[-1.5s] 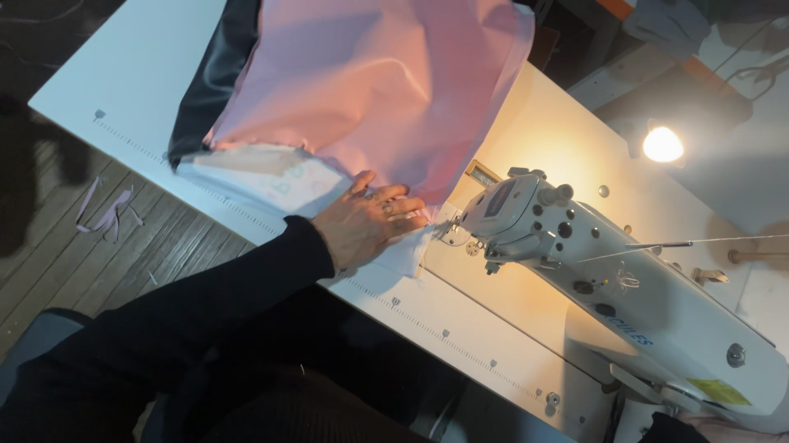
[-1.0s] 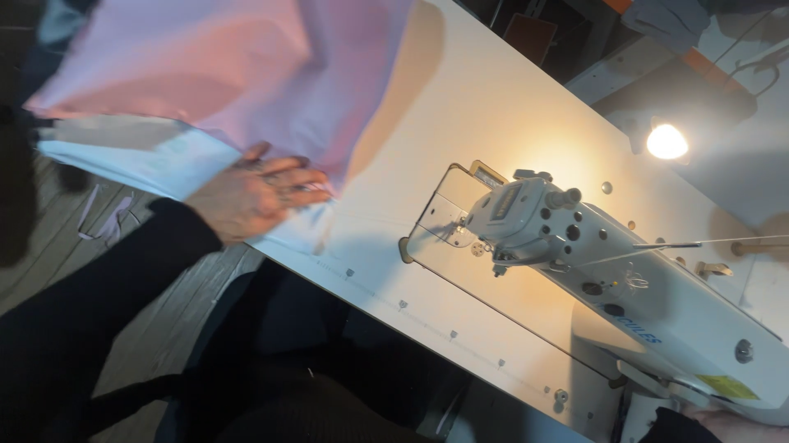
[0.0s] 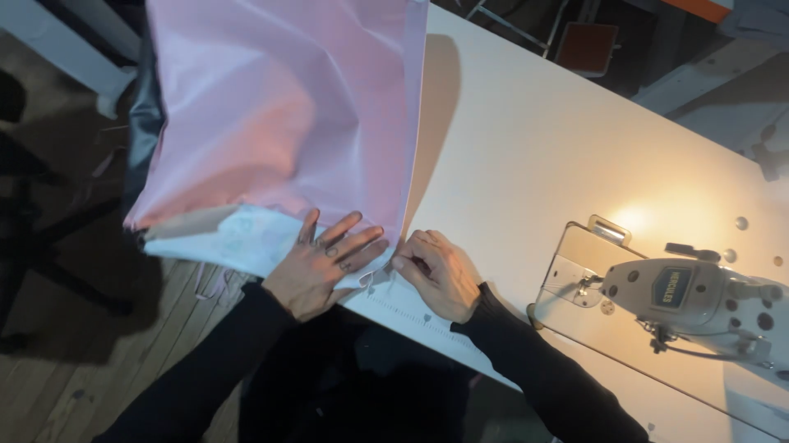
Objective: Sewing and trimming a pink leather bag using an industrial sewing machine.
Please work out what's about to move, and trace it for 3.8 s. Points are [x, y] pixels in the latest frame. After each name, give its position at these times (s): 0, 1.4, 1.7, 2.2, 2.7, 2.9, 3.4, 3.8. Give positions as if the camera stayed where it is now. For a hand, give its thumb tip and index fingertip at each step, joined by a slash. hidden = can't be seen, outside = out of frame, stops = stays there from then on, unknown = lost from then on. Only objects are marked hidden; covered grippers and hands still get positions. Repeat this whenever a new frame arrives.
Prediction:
pink leather bag: [277, 123] [265, 188] [277, 178] [291, 175] [303, 174] stops
left hand: [359, 289]/[382, 241] [343, 348]/[367, 305] [367, 338]/[395, 304] [381, 337]/[406, 300] [384, 349]/[405, 297] [385, 350]/[405, 300] [391, 361]/[408, 294] [385, 359]/[406, 293]
right hand: [395, 264]/[405, 264] [398, 288]/[395, 284] [482, 291]/[479, 293] [620, 425]/[641, 425] [465, 354]/[450, 332] [555, 394]/[556, 383] [429, 305]/[437, 301] [443, 310]/[452, 331]

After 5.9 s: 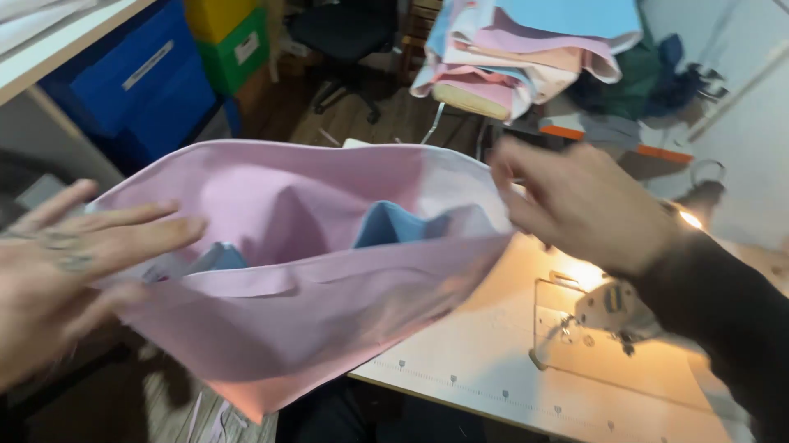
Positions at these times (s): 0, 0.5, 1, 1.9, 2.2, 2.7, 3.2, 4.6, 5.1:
pink leather bag: [308, 265] [430, 275] [391, 243] [326, 192] [355, 164] [440, 215] [396, 225] [405, 215] [392, 228]
left hand: [152, 288]/[199, 223] [161, 284]/[190, 268] outside [158, 144]/[159, 112] [205, 78]/[196, 75] [255, 120]/[253, 122] [231, 128]/[222, 124] [262, 123]/[251, 103] [229, 228]/[245, 190]

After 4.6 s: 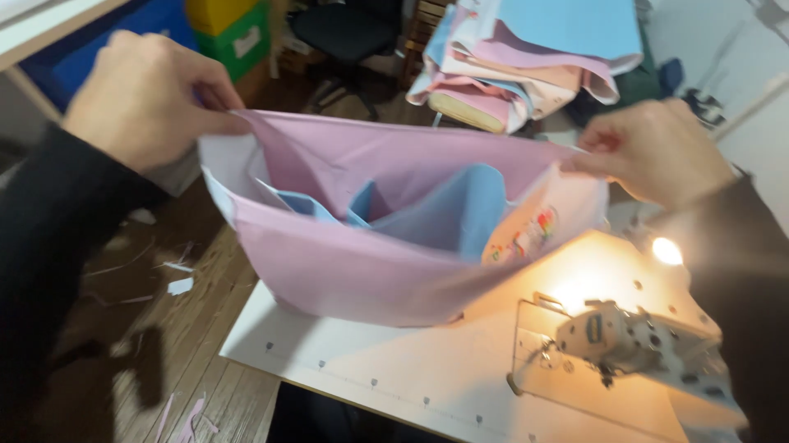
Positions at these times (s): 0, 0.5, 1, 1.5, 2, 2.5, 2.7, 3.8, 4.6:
pink leather bag: [394, 221] [380, 239] [407, 233] [410, 163] [383, 245] [381, 235] [395, 236] [396, 227] [405, 246]
left hand: [238, 125]/[225, 103] [195, 245]/[215, 202] [263, 109]/[254, 99] [239, 226]/[240, 208] [242, 306]/[241, 279] [266, 272]/[280, 266] [245, 235]/[267, 229] [226, 225]/[241, 221] [217, 267]/[214, 251]
right hand: [566, 165]/[590, 150] [610, 271]/[589, 247] [588, 160]/[591, 148] [562, 367]/[533, 338] [464, 437]/[475, 428] [447, 386]/[454, 358] [428, 365]/[443, 326] [431, 363]/[442, 361] [484, 388]/[488, 381]

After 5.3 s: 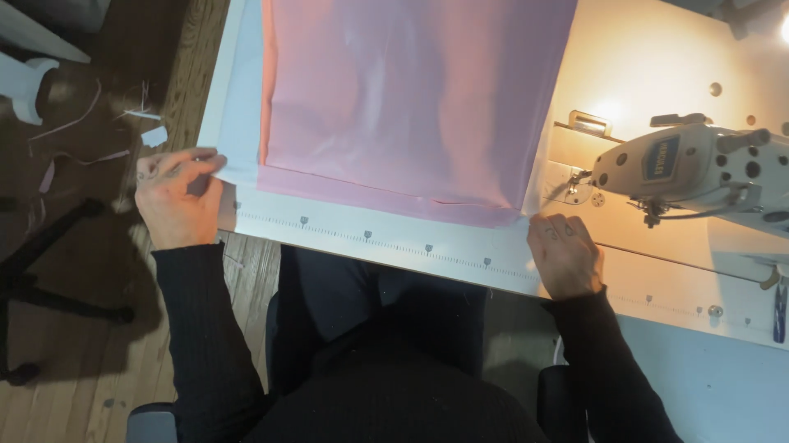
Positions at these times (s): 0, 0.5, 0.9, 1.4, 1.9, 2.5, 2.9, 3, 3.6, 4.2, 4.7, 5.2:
pink leather bag: [401, 92] [385, 71] [404, 58] [441, 86] [441, 71] [352, 55] [399, 70] [405, 70] [403, 38] [393, 31] [407, 33] [404, 56]
black-handled scissors: hidden hidden hidden outside outside outside [548, 341] [525, 335] [491, 273] [502, 267] [508, 257] [511, 262]
left hand: [218, 175]/[220, 165] [173, 94]/[166, 85] [215, 139]/[199, 119] [426, 249]/[436, 212] [395, 240]/[385, 234] [424, 264]/[438, 238] [415, 228]/[406, 223] [409, 232]/[427, 205] [405, 202]/[417, 183] [437, 200]/[438, 206] [462, 215]/[461, 218] [482, 236]/[486, 232]
right hand: [536, 228]/[537, 224] [519, 232]/[522, 230] [622, 317]/[628, 306] outside outside [781, 436]/outside [545, 405]/[566, 392] [533, 392]/[550, 372] [492, 323]/[527, 292] [504, 322]/[542, 291] [506, 305]/[548, 273] [514, 318]/[548, 276]

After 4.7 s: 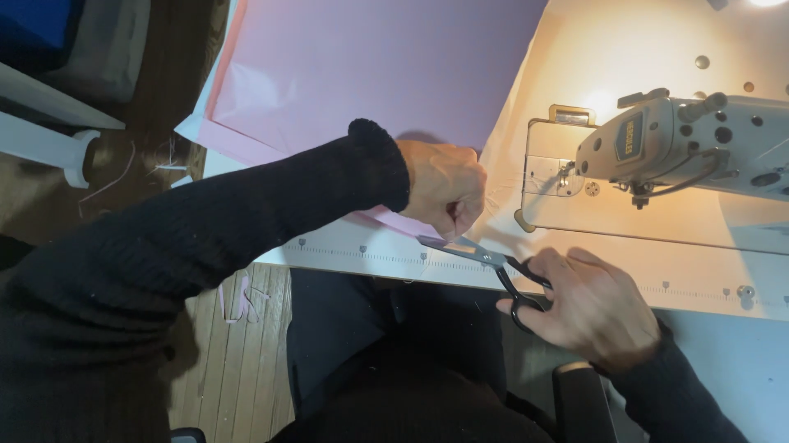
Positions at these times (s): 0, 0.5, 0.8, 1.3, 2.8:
pink leather bag: [370, 80] [371, 99] [378, 107] [387, 117] [393, 143]
black-handled scissors: [498, 262] [504, 267] [504, 267] [517, 279] [486, 280]
left hand: [446, 232]/[445, 234] [467, 248]/[470, 243] [484, 250]/[487, 242] [503, 245]/[506, 242] [529, 243]/[532, 237]
right hand: [505, 309]/[538, 271] [516, 320]/[542, 274] [511, 325]/[542, 279] [528, 330]/[555, 299] [500, 336]/[548, 299]

